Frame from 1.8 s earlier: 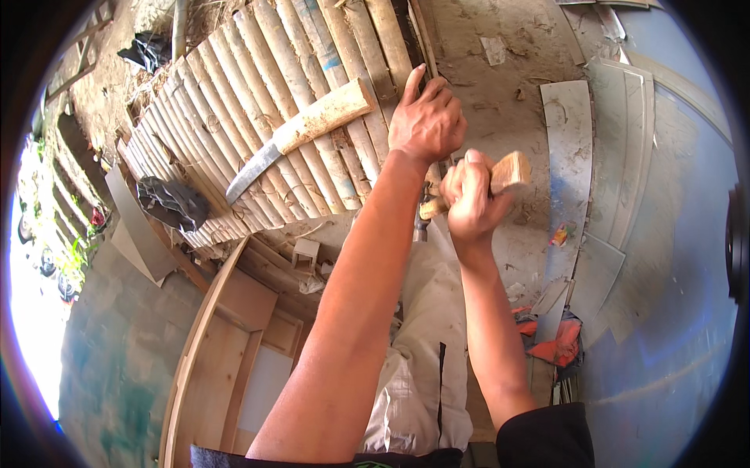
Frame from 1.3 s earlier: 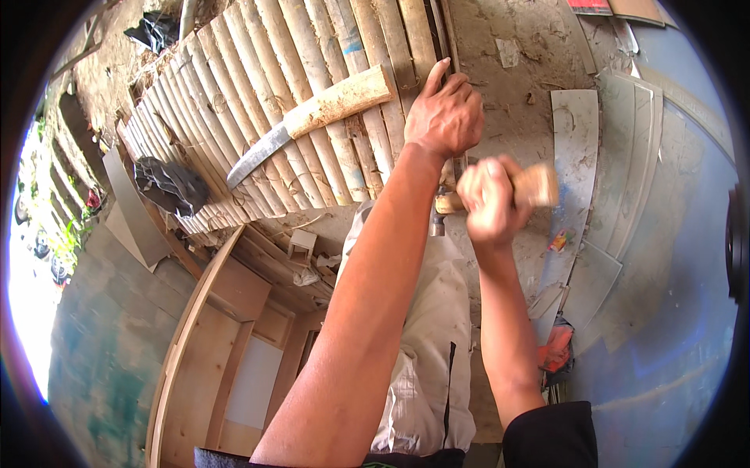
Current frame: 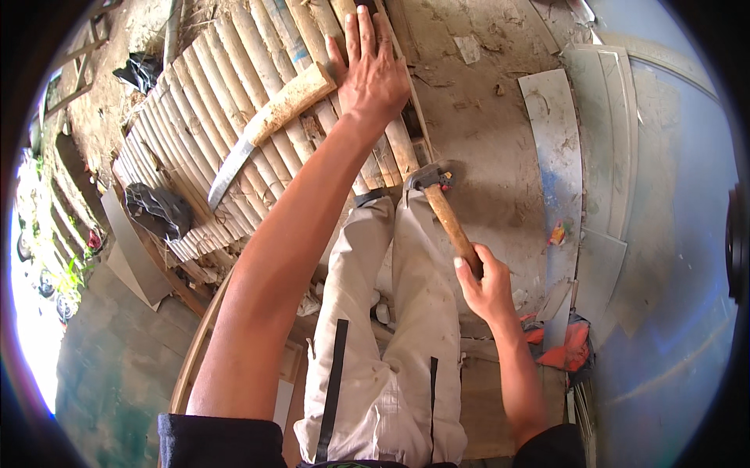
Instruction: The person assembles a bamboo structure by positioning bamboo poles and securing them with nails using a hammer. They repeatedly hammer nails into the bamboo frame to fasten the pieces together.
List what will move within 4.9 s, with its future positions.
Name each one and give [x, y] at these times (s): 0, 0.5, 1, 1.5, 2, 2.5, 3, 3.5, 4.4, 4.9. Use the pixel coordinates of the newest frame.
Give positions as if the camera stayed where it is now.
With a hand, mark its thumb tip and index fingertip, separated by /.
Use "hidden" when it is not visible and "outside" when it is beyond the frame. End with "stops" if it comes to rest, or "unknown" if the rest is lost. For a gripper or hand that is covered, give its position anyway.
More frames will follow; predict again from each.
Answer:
claw hammer with wooden handle: [448, 219] [430, 234] [423, 250] [429, 250] [432, 249] [433, 243] [466, 190] [456, 205] [507, 201] [500, 164]
left hand: [399, 62]/[373, 16] [395, 67]/[387, 25] [394, 69]/[392, 26] [395, 64]/[391, 26] [393, 75]/[391, 29] [395, 74]/[390, 31] [397, 73]/[390, 32] [389, 67]/[386, 26] [416, 153]/[397, 112] [394, 205]/[394, 205]
right hand: [458, 262]/[465, 252] [459, 248]/[472, 230] [457, 251]/[467, 233] [463, 249]/[473, 231] [466, 252]/[473, 232] [466, 250]/[475, 232] [480, 226]/[488, 222] [452, 234]/[434, 259] [504, 244]/[491, 239] [519, 209]/[511, 225]

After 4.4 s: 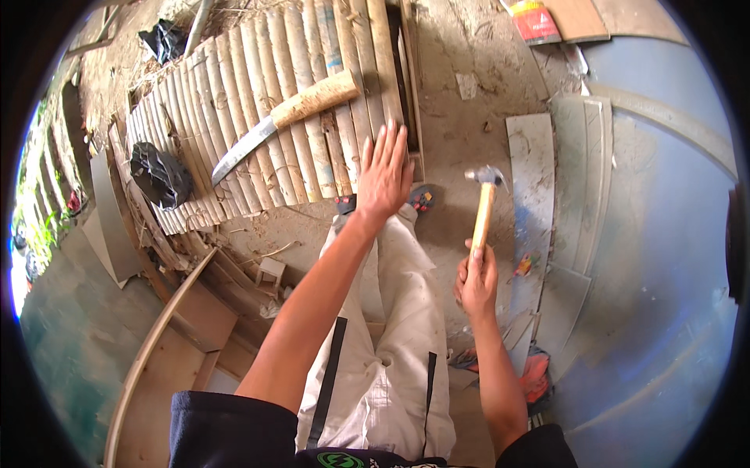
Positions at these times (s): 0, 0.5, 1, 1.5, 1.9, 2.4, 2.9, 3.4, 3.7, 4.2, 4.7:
claw hammer with wooden handle: [483, 215] [481, 182] [463, 150] [415, 158] [396, 155] [404, 160] [403, 165] [391, 122] [409, 137] [428, 145] [431, 164]
left hand: [410, 165]/[401, 128] [381, 210]/[379, 213] [411, 181]/[414, 176] [413, 165]/[413, 157] [416, 163]/[410, 155] [413, 164]/[408, 156] [412, 165]/[407, 157] [413, 165]/[408, 157] [400, 178]/[402, 160] [380, 177]/[388, 160] [384, 182]/[387, 164]
right hand: [477, 251]/[466, 247] [493, 220]/[485, 234] [491, 185]/[492, 171] [451, 163]/[432, 146] [445, 149]/[423, 139] [440, 149]/[410, 144] [434, 152]/[409, 148] [439, 128]/[425, 114] [454, 147]/[440, 128] [471, 167]/[456, 140] [468, 183]/[450, 158]

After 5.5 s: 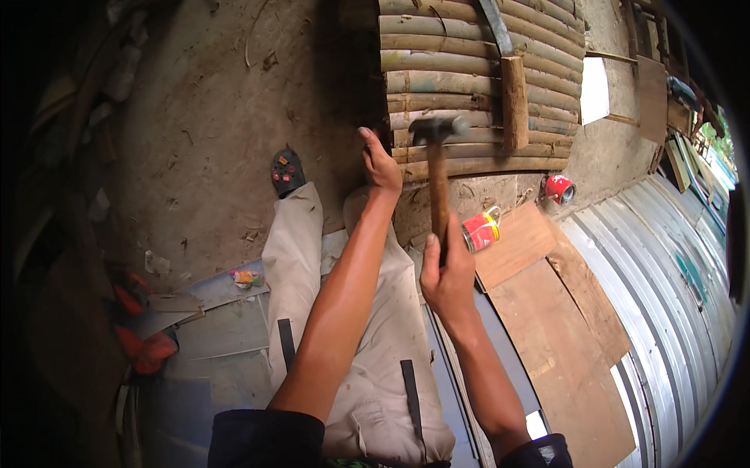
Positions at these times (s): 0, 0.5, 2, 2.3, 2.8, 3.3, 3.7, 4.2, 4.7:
claw hammer with wooden handle: [437, 181] [444, 172] [448, 243] [454, 232] [435, 251] [475, 241] [504, 154] [463, 135] [455, 131]
left hand: [362, 133]/[364, 125] [357, 133]/[356, 124] [359, 128]/[355, 122] [356, 120]/[361, 109] [421, 127]/[431, 105] [351, 115]/[334, 97] [368, 109]/[362, 97] [379, 112]/[402, 104] [396, 117]/[405, 104]
right hand: [433, 249]/[446, 219] [437, 240]/[451, 212] [439, 281]/[448, 266] [428, 273]/[425, 269] [443, 281]/[432, 255] [469, 237]/[491, 228] [496, 153]/[497, 134] [469, 121]/[460, 108] [450, 108]/[459, 99]

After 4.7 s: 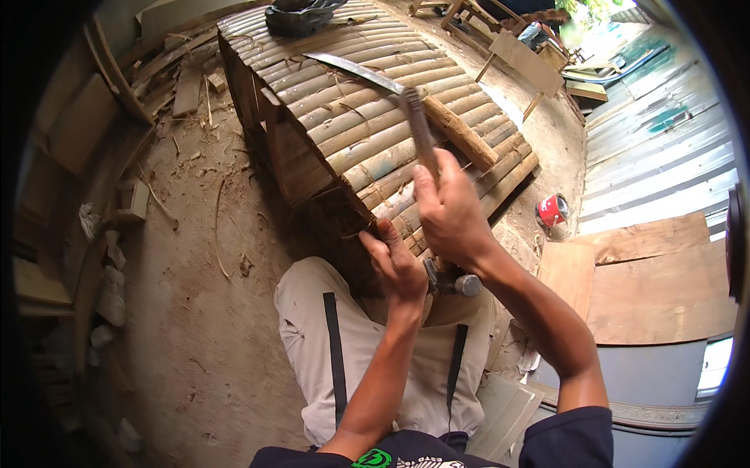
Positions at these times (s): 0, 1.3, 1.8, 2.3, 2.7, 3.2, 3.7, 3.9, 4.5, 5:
claw hammer with wooden handle: [438, 193] [464, 203] [423, 187] [447, 195] [429, 190] [460, 199] [457, 197] [479, 211] [456, 189] [481, 204]
right hand: [417, 171]/[419, 166] [452, 169]/[445, 167] [409, 160]/[410, 166] [438, 164]/[433, 166] [413, 154]/[415, 168] [456, 163]/[446, 166] [452, 161]/[446, 165] [479, 176]/[472, 169] [451, 154]/[446, 161] [481, 165]/[471, 173]

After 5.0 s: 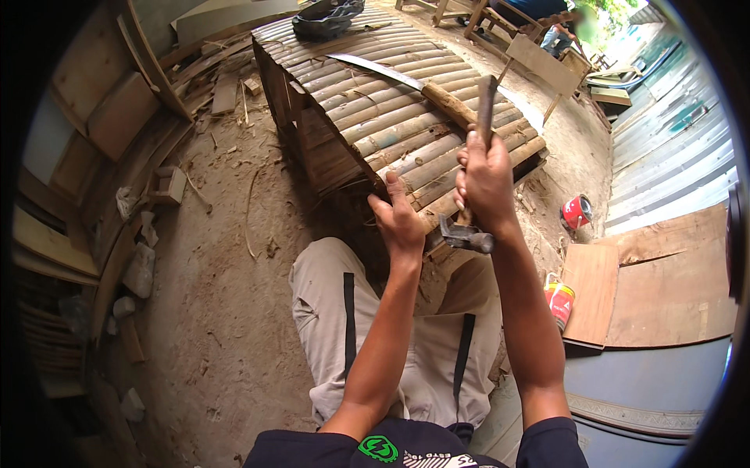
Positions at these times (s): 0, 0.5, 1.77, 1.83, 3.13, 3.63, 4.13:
claw hammer with wooden handle: [478, 170] [457, 164] [393, 222] [392, 230] [475, 249] [476, 223] [474, 210]
left hand: [386, 173]/[387, 186] [387, 175]/[393, 193] [427, 231]/[413, 210] [426, 229]/[411, 209] [421, 222]/[405, 189] [424, 220]/[412, 190] [425, 220]/[412, 191]
right hand: [474, 132]/[468, 143] [451, 133]/[450, 143] [387, 235]/[393, 225] [390, 242]/[389, 233] [489, 241]/[461, 222] [467, 226]/[470, 189] [466, 215]/[457, 185]

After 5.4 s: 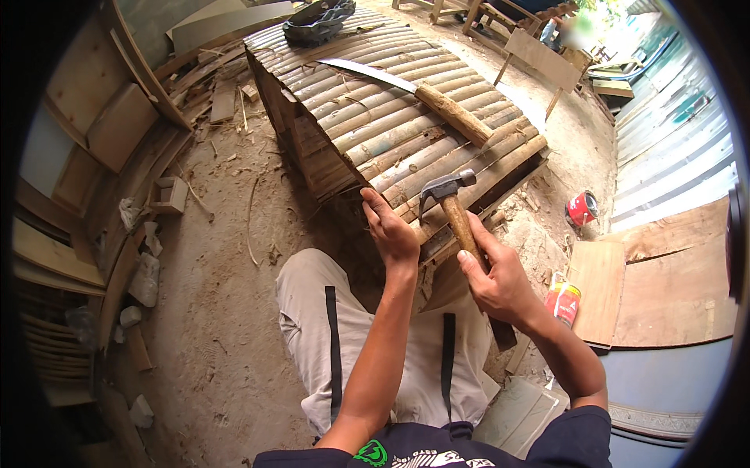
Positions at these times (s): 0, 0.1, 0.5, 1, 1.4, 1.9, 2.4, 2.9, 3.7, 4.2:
claw hammer with wooden handle: [464, 240] [464, 241] [476, 242] [486, 243] [483, 185] [396, 185] [418, 131] [359, 141] [355, 152] [355, 152]
machete with wooden handle: [415, 89] [415, 89] [415, 89] [415, 89] [415, 89] [415, 89] [415, 89] [415, 89] [466, 140] [493, 180]
left hand: [362, 192]/[375, 184] [361, 193]/[371, 184] [362, 192]/[369, 182] [361, 191]/[367, 182] [363, 190]/[372, 183] [369, 190]/[376, 180] [363, 192]/[370, 183] [371, 218]/[379, 226] [363, 262]/[376, 268] [346, 270]/[375, 257]
right hand: [465, 254]/[468, 215] [465, 253]/[469, 214] [476, 255]/[465, 226] [507, 246]/[469, 215] [446, 183]/[454, 186] [402, 206]/[416, 201] [385, 156]/[410, 162] [374, 131]/[384, 100] [517, 146]/[507, 134] [526, 158]/[506, 142]

